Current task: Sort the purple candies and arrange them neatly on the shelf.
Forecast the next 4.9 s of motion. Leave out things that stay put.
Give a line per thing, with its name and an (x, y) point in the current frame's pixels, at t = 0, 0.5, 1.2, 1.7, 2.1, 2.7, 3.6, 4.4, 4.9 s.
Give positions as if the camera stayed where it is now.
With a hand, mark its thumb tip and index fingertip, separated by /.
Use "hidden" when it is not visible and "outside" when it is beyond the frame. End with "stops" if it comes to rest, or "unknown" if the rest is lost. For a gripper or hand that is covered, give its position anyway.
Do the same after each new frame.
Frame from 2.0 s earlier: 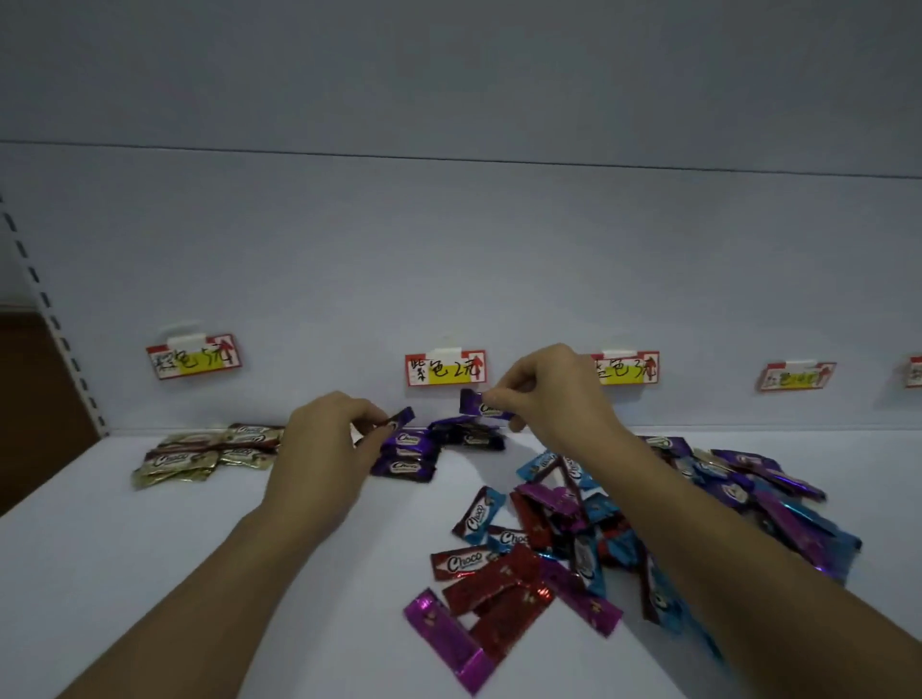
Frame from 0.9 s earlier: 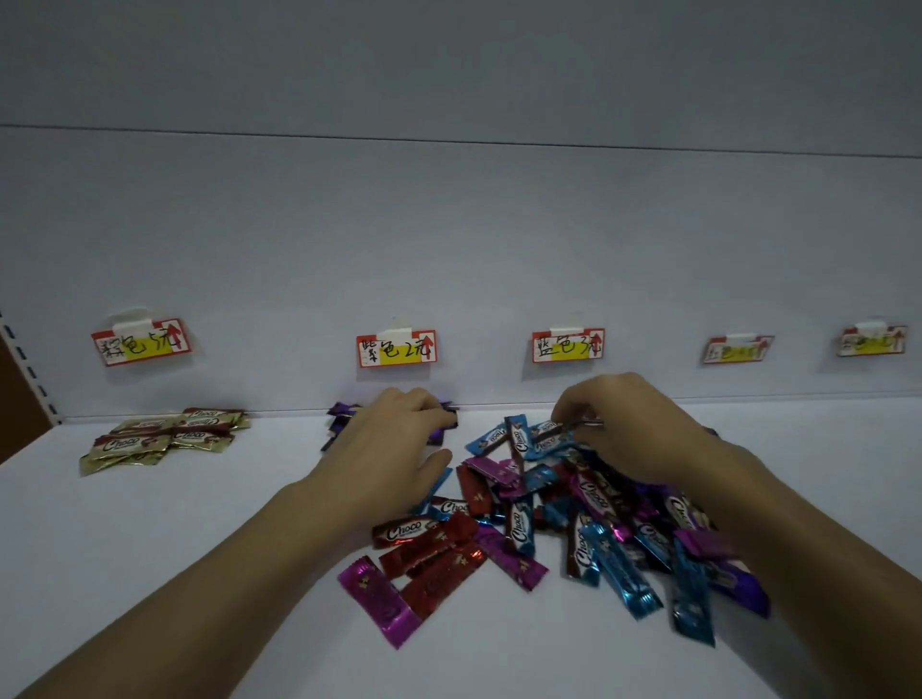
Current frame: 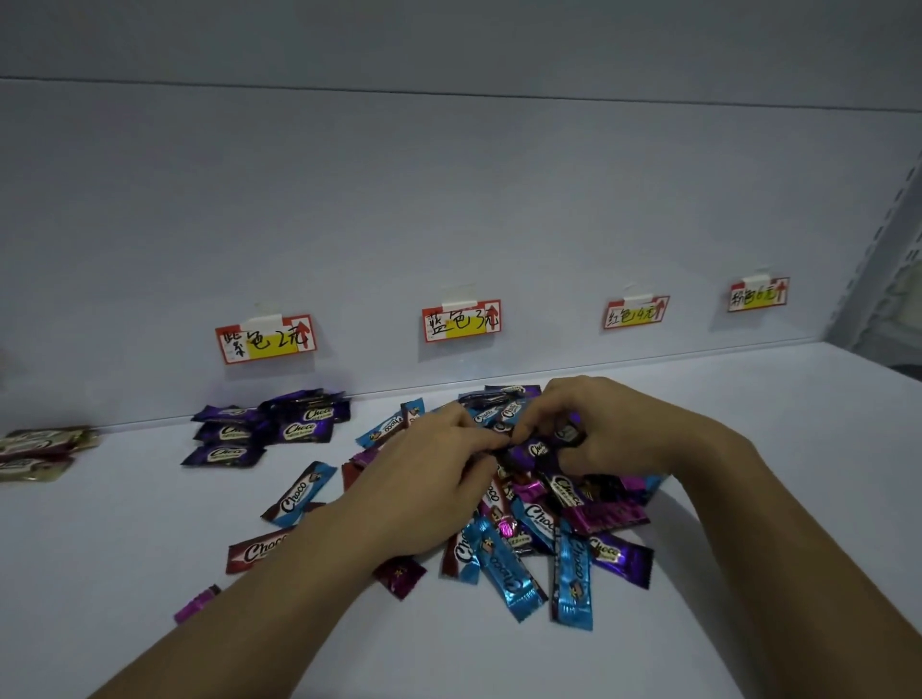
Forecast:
purple candy packet: hidden (488, 440) (439, 434) (224, 424) (232, 444) (220, 446) (220, 446) hidden hidden
purple candy packet: (555, 437) (557, 408) (478, 396) (327, 392) (289, 413) hidden hidden hidden hidden
purple candy packet: hidden hidden hidden hidden hidden hidden (514, 436) (298, 418) (230, 401)
purple candy packet: hidden hidden hidden hidden hidden hidden (571, 432) (414, 423) (294, 400)
left hand: (499, 451)/(517, 426) (501, 451)/(464, 473) (432, 441)/(443, 418) (193, 442)/(207, 421) (210, 454)/(231, 432) (346, 450)/(367, 402) (521, 441)/(513, 433) (303, 436)/(301, 422) (224, 406)/(231, 397)
right hand: (555, 459)/(515, 440) (550, 438)/(541, 421) (491, 404)/(498, 393) (332, 387)/(327, 380) (297, 401)/(296, 399) (482, 383)/(474, 372) (572, 451)/(548, 429) (430, 417)/(412, 402) (300, 385)/(298, 387)

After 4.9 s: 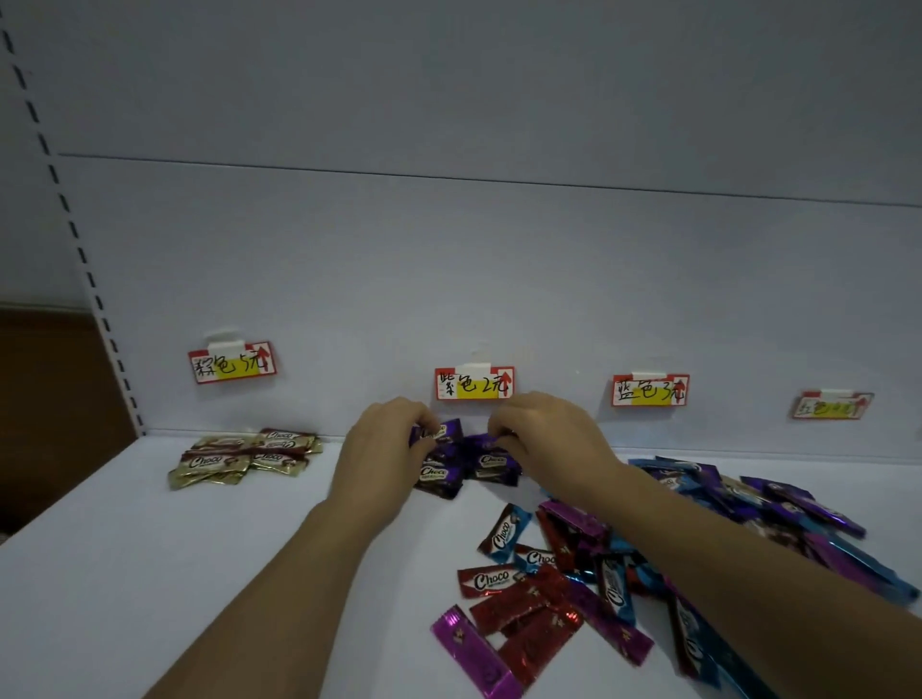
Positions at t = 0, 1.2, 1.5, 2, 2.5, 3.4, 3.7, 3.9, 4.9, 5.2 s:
purple candy packet: hidden hidden hidden (720, 525) (716, 509) (432, 457) (430, 465) (432, 465) stops
purple candy packet: hidden (772, 583) (772, 583) (778, 580) (775, 544) (491, 435) (488, 450) (497, 454) hidden hidden
gold and brown candy packet: hidden hidden hidden hidden hidden hidden hidden hidden (648, 543) (627, 506)
gold and brown candy packet: hidden hidden hidden hidden hidden hidden hidden hidden (698, 553) (708, 524)
left hand: (431, 437)/(438, 430) (647, 507)/(654, 485) (744, 518)/(737, 517) (730, 532)/(723, 518) (700, 478)/(696, 484) (413, 462)/(421, 461) (412, 470)/(428, 463) (443, 472)/(457, 460) (644, 541)/(652, 531) (619, 503)/(624, 505)
right hand: (498, 430)/(493, 431) (781, 525)/(728, 513) (779, 550)/(746, 527) (778, 585)/(756, 544) (784, 516)/(784, 503) (499, 433)/(498, 422) (501, 449)/(496, 437) (566, 451)/(554, 439) (692, 547)/(663, 535) (698, 533)/(711, 520)

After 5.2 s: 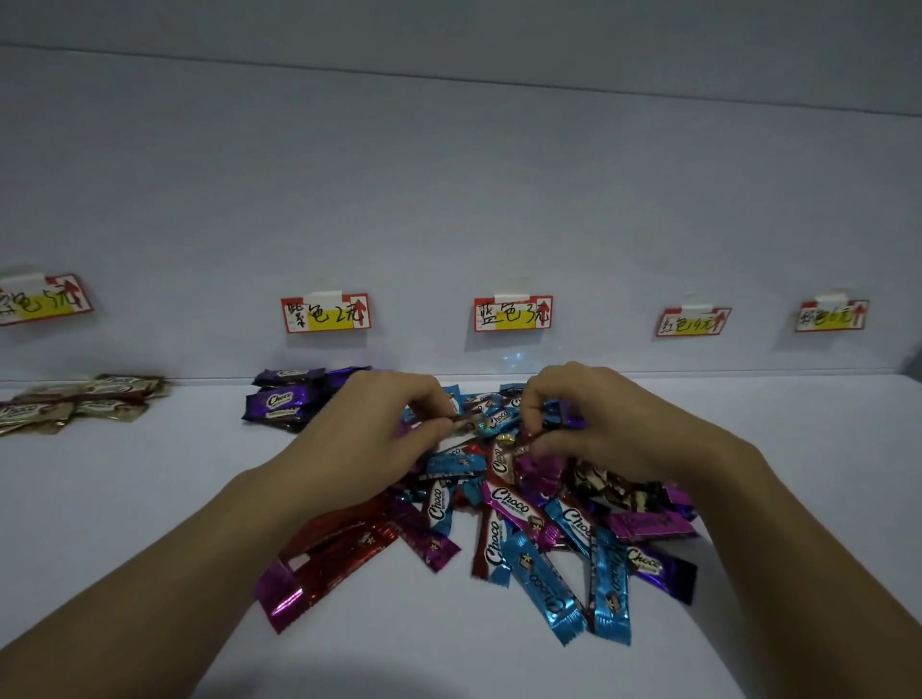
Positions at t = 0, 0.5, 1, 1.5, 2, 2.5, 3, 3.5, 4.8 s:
gold and brown candy packet: (458, 424) (187, 403) (18, 383) hidden hidden hidden hidden hidden hidden
gold and brown candy packet: (530, 435) (317, 397) (86, 359) (77, 382) hidden hidden hidden hidden hidden
gold and brown candy packet: hidden hidden hidden hidden hidden (500, 465) (486, 450) (455, 419) outside
gold and brown candy packet: hidden hidden hidden hidden hidden hidden (609, 466) (593, 432) (19, 379)
left hand: (451, 421)/(455, 424) (199, 414)/(187, 410) outside/(8, 375) (30, 423)/(57, 411) (385, 398)/(399, 363) (479, 455)/(526, 443) (484, 440)/(506, 427) (482, 429)/(482, 426) (36, 411)/(23, 394)
right hand: (530, 445)/(537, 431) (328, 425)/(329, 408) (114, 351)/(103, 356) (163, 379)/(152, 364) (507, 369)/(485, 361) (594, 420)/(544, 435) (596, 475)/(570, 443) (574, 428)/(579, 422) (115, 371)/(127, 365)

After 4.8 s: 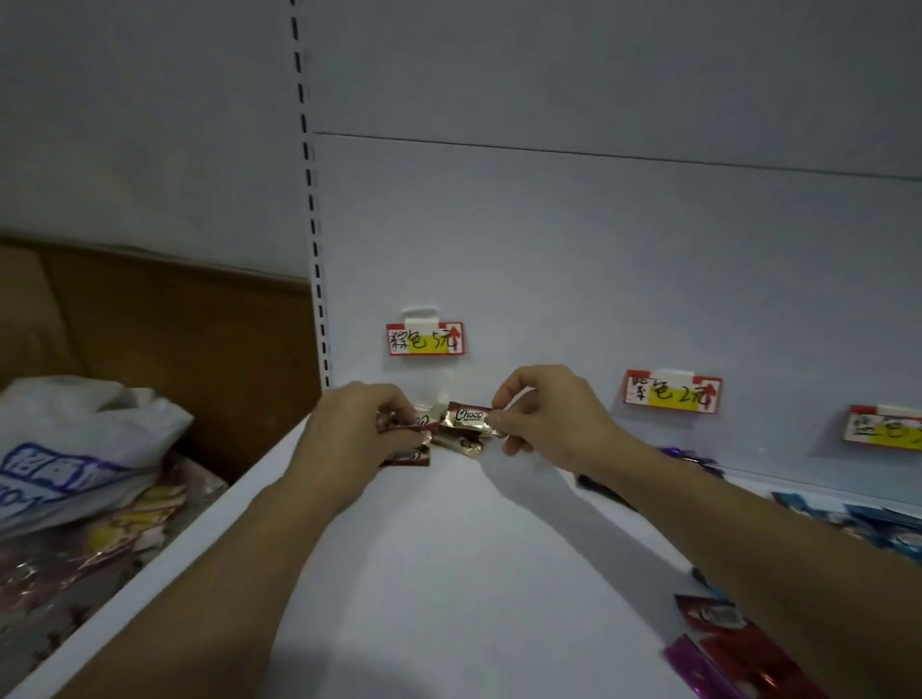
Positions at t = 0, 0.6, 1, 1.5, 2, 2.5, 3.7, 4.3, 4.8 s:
gold and brown candy packet: (411, 424) (426, 435) (438, 445) hidden hidden hidden hidden hidden hidden
gold and brown candy packet: (471, 419) (482, 439) (489, 452) hidden hidden hidden hidden hidden hidden
purple candy packet: hidden hidden hidden hidden outside outside (621, 447) (614, 454) (614, 454)
purple candy packet: hidden hidden hidden hidden outside outside (702, 450) (729, 461) hidden
left hand: (420, 436)/(417, 421) (475, 456)/(481, 438) (762, 497)/(759, 472) (887, 523)/(881, 515) outside outside (611, 454)/(618, 453) (822, 604)/(813, 527) (918, 601)/(878, 568)
right hand: (489, 416)/(499, 412) (572, 422)/(585, 425) (893, 488)/(908, 489) outside outside outside (708, 444)/(694, 444) outside/(867, 535) outside

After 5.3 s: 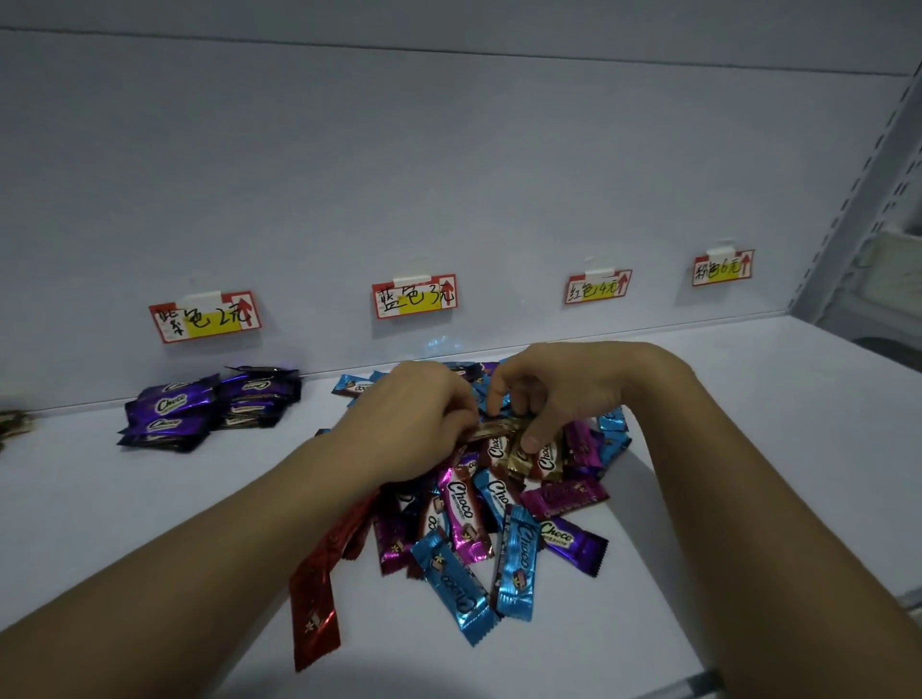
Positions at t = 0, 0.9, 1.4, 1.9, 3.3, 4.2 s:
gold and brown candy packet: (497, 453) (480, 449) (392, 396) outside outside outside
gold and brown candy packet: (497, 428) (503, 361) (425, 325) (30, 397) outside outside
left hand: (476, 406)/(479, 413) (508, 440)/(477, 421) (395, 400)/(399, 362) outside (316, 397)/(335, 364) (434, 449)/(445, 424)
right hand: (517, 449)/(488, 412) (518, 366)/(521, 391) (456, 330)/(449, 363) (98, 389)/(83, 391) (449, 318)/(428, 319) (496, 441)/(474, 429)

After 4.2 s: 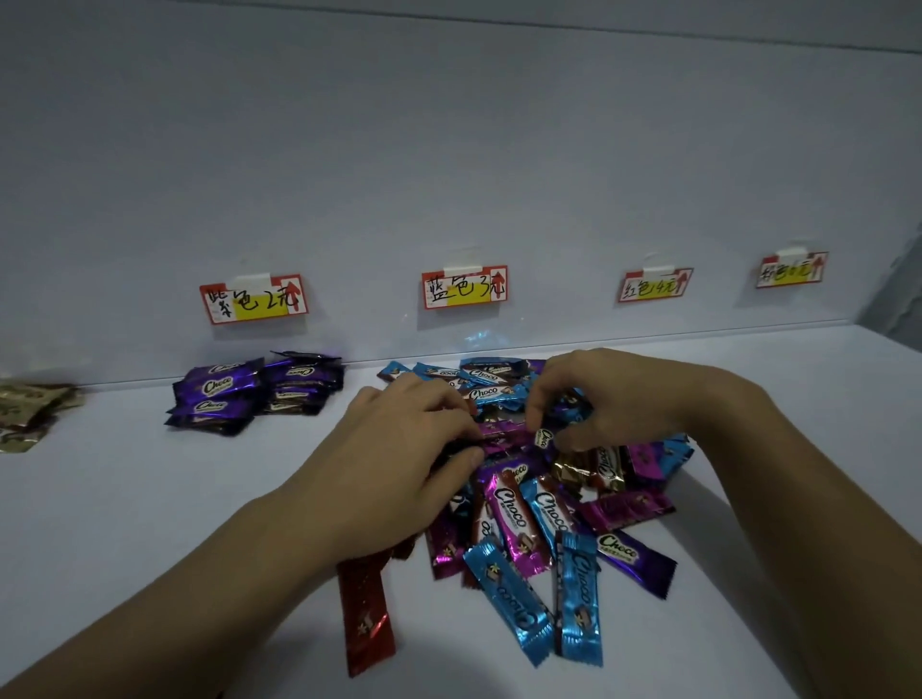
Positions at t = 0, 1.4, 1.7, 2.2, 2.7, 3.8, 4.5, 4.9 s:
purple candy packet: (497, 470) (249, 390) (250, 411) (218, 392) stops
purple candy packet: (547, 435) (291, 352) (307, 348) stops
gold and brown candy packet: (574, 452) (574, 452) (574, 452) (574, 452) (583, 445) (252, 395) outside hidden
gold and brown candy packet: (608, 466) (608, 466) (608, 466) (608, 466) (613, 463) (339, 350) outside hidden
left hand: (489, 449)/(497, 422) (204, 409)/(207, 400) (240, 413)/(247, 393) (440, 419)/(458, 392) (597, 468)/(579, 427) (205, 400)/(227, 385) outside outside/(11, 405)
right hand: (548, 443)/(525, 428) (280, 347)/(286, 341) (335, 344)/(338, 336) (592, 372)/(562, 363) (619, 456)/(582, 432) (369, 339)/(375, 340) outside/(10, 398) (155, 366)/(155, 355)

